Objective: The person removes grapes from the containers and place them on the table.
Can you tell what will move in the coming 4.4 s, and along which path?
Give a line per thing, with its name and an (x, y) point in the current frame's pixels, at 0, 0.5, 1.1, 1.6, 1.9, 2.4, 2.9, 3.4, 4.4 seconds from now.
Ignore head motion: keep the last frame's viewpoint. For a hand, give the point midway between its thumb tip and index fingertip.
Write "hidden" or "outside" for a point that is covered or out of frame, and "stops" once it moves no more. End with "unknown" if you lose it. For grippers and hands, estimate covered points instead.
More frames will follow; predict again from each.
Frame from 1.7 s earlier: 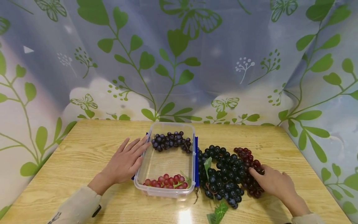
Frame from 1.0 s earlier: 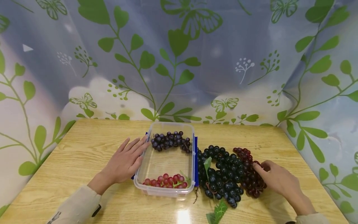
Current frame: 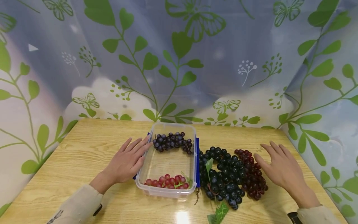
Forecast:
right hand: (253, 148) (242, 144) (228, 141) (211, 141) (198, 144) (181, 150) (170, 157) (167, 159) (158, 171)

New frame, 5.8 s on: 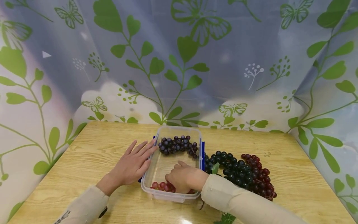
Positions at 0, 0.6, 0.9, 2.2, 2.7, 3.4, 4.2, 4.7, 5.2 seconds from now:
light red grape bunch: (170, 187) (172, 187) (177, 186) (178, 169) (185, 159) (224, 142) (275, 157) (273, 173) (272, 176)
right hand: (172, 186) (174, 185) (178, 179) (176, 163) (185, 152) (221, 135) (268, 145) (268, 164) (264, 165)

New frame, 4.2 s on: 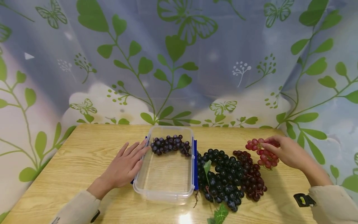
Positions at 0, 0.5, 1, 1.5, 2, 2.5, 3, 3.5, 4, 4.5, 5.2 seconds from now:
light red grape bunch: (264, 152) (262, 167) (261, 170) (261, 171) (258, 172) (255, 170) stops
right hand: (257, 141) (258, 159) (255, 161) (254, 161) (255, 159) (257, 156) (257, 149) (248, 137) (238, 133) (227, 130) (200, 129)

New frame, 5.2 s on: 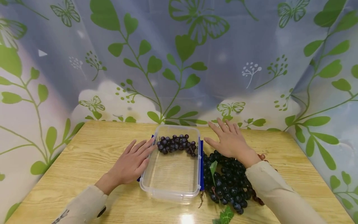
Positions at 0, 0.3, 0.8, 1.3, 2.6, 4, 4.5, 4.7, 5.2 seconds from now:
dark purple grape bunch: (176, 144) (176, 144) (176, 144) (176, 144) (172, 146) (172, 145) (175, 140) (176, 138) (190, 125)

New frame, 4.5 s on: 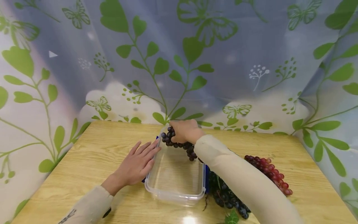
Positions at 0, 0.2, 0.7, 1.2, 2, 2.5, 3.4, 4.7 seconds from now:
dark purple grape bunch: (180, 142) (181, 140) (195, 126) (228, 122) (292, 147) (302, 175) hidden (295, 178)
right hand: (172, 131) (174, 128) (191, 115) (224, 108) (285, 130) (295, 153) unknown

